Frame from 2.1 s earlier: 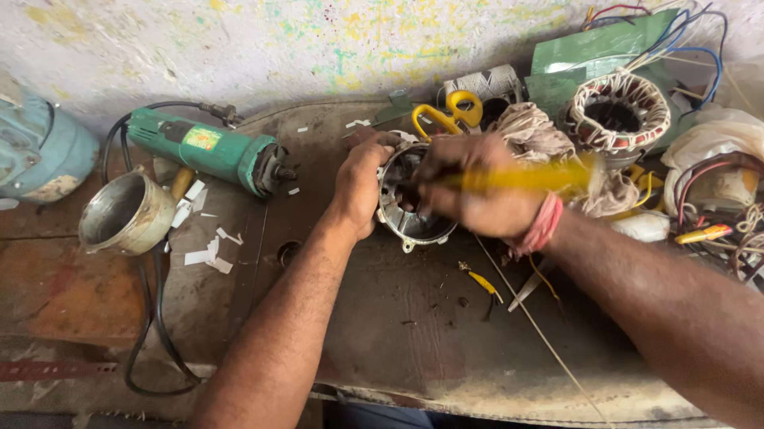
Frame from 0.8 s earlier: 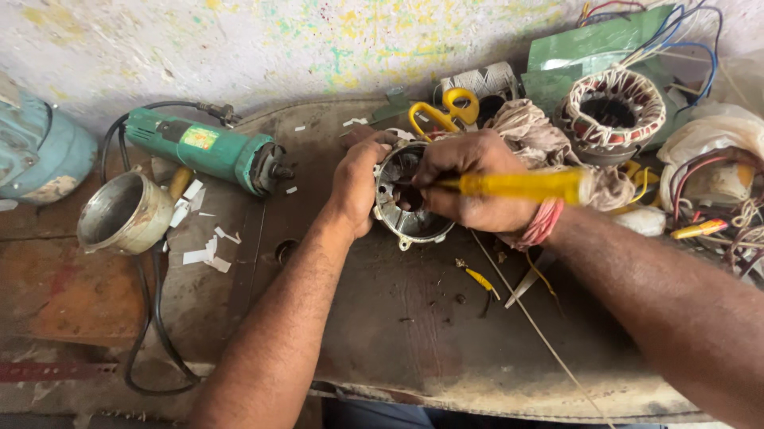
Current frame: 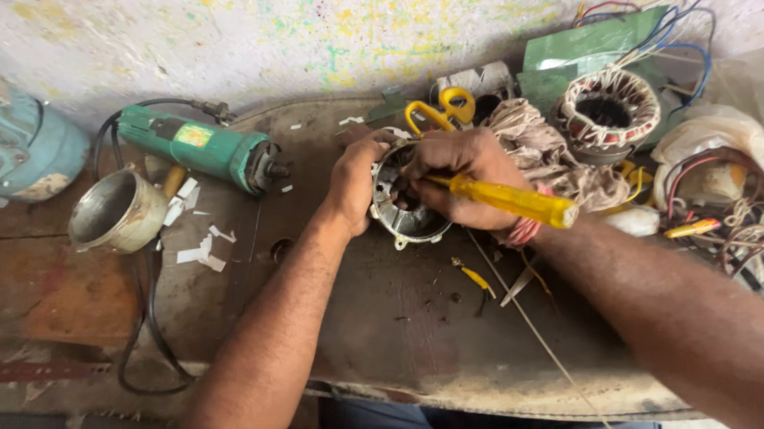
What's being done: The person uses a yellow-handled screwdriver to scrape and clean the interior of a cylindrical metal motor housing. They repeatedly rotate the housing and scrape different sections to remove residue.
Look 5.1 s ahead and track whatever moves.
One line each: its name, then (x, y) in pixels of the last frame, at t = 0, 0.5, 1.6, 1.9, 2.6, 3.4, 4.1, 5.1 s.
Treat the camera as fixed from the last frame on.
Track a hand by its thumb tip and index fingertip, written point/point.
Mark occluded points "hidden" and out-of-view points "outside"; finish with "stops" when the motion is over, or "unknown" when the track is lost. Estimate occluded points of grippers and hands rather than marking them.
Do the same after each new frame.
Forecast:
yellow-handled screwdriver: (487, 194) (495, 182) (506, 136) (500, 142) (517, 119) (511, 146) (524, 133) (502, 167)
round metal motor housing: (411, 193) (412, 193) (411, 179) stops
left hand: (380, 143)/(406, 145) (384, 144)/(410, 146) (391, 139)/(404, 140) (389, 139)/(388, 130) (394, 150)/(409, 145) (387, 136)/(406, 149) (394, 145)/(413, 144) (395, 141)/(413, 150)
right hand: (420, 185)/(422, 179) (425, 195)/(424, 190) (447, 160)/(451, 149) (441, 164)/(445, 152) (445, 147)/(447, 149) (442, 163)/(446, 155) (443, 156)/(447, 158) (444, 173)/(444, 163)

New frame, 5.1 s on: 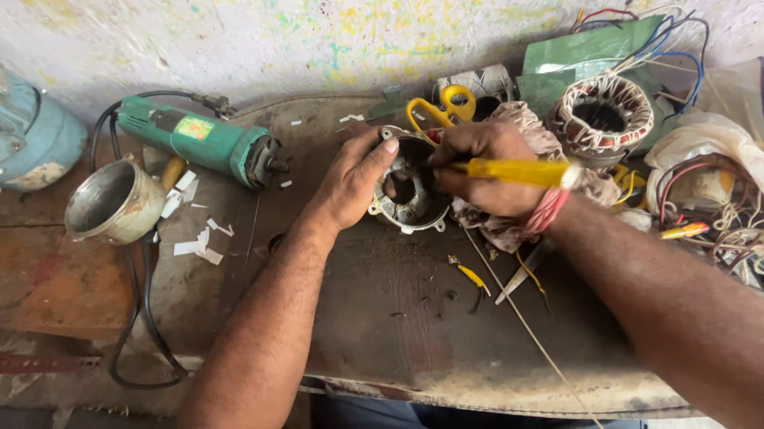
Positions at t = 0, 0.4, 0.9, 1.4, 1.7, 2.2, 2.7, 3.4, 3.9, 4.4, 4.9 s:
yellow-handled screwdriver: (499, 170) (504, 152) (514, 140) (517, 133) (513, 147) (514, 158) (528, 119) (527, 144) (520, 132) (459, 209) (594, 108)
left hand: (397, 142)/(413, 152) (396, 146)/(414, 146) (395, 148)/(413, 151) (387, 138)/(417, 145) (387, 140)/(417, 143) (393, 143)/(415, 149) (404, 149)/(409, 168) (397, 146)/(410, 164) (400, 150)/(419, 159) (385, 141)/(408, 148) (399, 158)/(428, 140)
right hand: (443, 175)/(443, 165) (444, 169)/(444, 161) (443, 163)/(445, 159) (440, 161)/(442, 155) (439, 162)/(445, 159) (441, 170)/(443, 162) (451, 149)/(451, 148) (446, 171)/(448, 166) (443, 163)/(447, 160) (441, 193)/(422, 177) (488, 151)/(497, 150)

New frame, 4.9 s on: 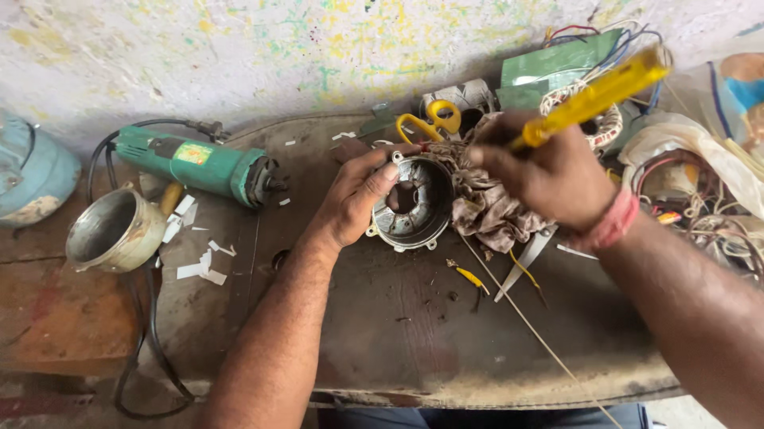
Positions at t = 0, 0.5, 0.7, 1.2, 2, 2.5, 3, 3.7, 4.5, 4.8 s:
yellow-handled screwdriver: (567, 114) (688, 186) (627, 218) (710, 216) (666, 222) (594, 245) (570, 254) (566, 254) (522, 247) (585, 254)
round metal motor housing: (411, 201) (422, 184) (418, 193) (421, 198) (433, 211) (453, 211) (451, 209) (449, 212) (455, 216) (449, 209)
left hand: (394, 169)/(419, 151) (386, 175)/(401, 136) (403, 196)/(406, 144) (402, 173)/(407, 144) (434, 172)/(436, 162) (420, 157)/(413, 141) (421, 185)/(421, 146) (428, 176)/(428, 162) (431, 174)/(430, 162) (421, 169)/(422, 156)
right hand: (476, 158)/(483, 157) (577, 180)/(580, 179) (568, 229)/(563, 176) (654, 201)/(671, 191) (681, 237)/(698, 203) (600, 244)/(647, 226) (606, 286)/(606, 264) (588, 292)/(575, 252) (526, 258)/(523, 238) (623, 275)/(597, 247)

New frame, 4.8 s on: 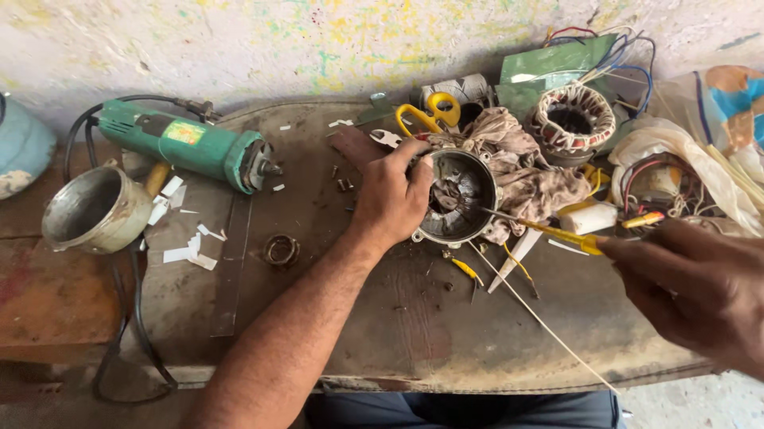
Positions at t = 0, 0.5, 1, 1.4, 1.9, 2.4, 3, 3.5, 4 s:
yellow-handled screwdriver: (585, 243) (552, 248) (549, 248) (558, 243) (552, 249) (548, 247) (555, 245) (562, 239) (551, 242)
right hand: (620, 264)/(597, 237) (586, 283)/(564, 248) (575, 278)/(563, 254) (591, 277)/(569, 244) (577, 282)/(563, 255) (563, 268)/(550, 244) (578, 276)/(565, 246) (588, 267)/(582, 240) (575, 273)/(566, 245)

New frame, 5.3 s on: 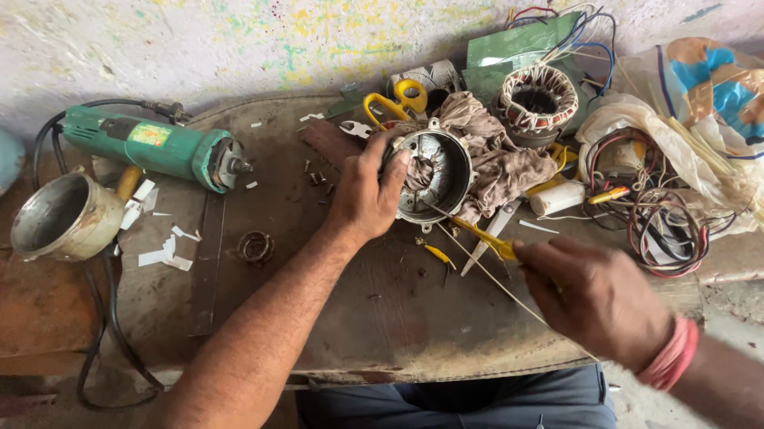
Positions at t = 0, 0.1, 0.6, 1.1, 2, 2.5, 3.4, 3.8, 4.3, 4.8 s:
yellow-handled screwdriver: (504, 249) (502, 261) (555, 228) (491, 107) (518, 104) (489, 138) (475, 169) (480, 168) (477, 176) (479, 164)
round metal motor housing: (427, 176) (431, 177) (432, 176) (405, 176) (374, 150) (380, 154) (378, 159) stops
left hand: (405, 155)/(405, 128) (409, 153)/(409, 126) (407, 153)/(401, 132) (375, 135)/(373, 120) (336, 130)/(321, 115) (365, 131)/(360, 117) (361, 133)/(368, 115) stops
right hand: (528, 278)/(514, 254) (522, 286)/(506, 258) (572, 262)/(572, 224) (515, 128)/(529, 68) (433, 134)/(437, 130) (430, 154)/(430, 144) (422, 167)/(423, 163) (420, 166)/(423, 167) (421, 174)/(422, 168) (420, 175)/(423, 169)

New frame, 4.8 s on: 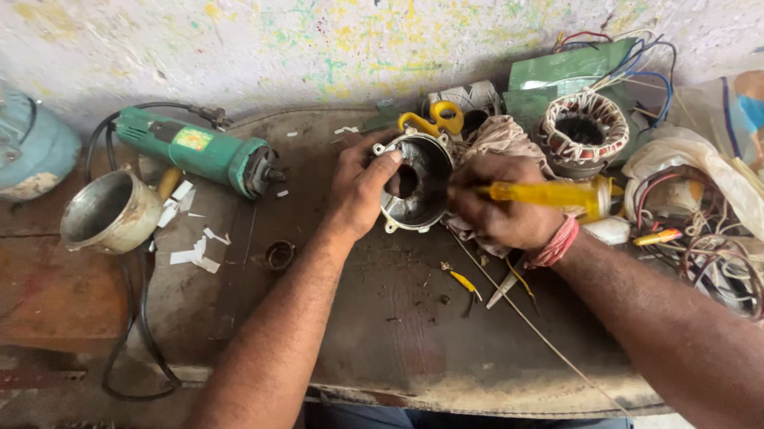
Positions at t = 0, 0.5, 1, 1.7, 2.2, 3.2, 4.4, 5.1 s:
yellow-handled screwdriver: (519, 193) (519, 189) (506, 204) (501, 198) (501, 204) (515, 192) (503, 179) (501, 175)

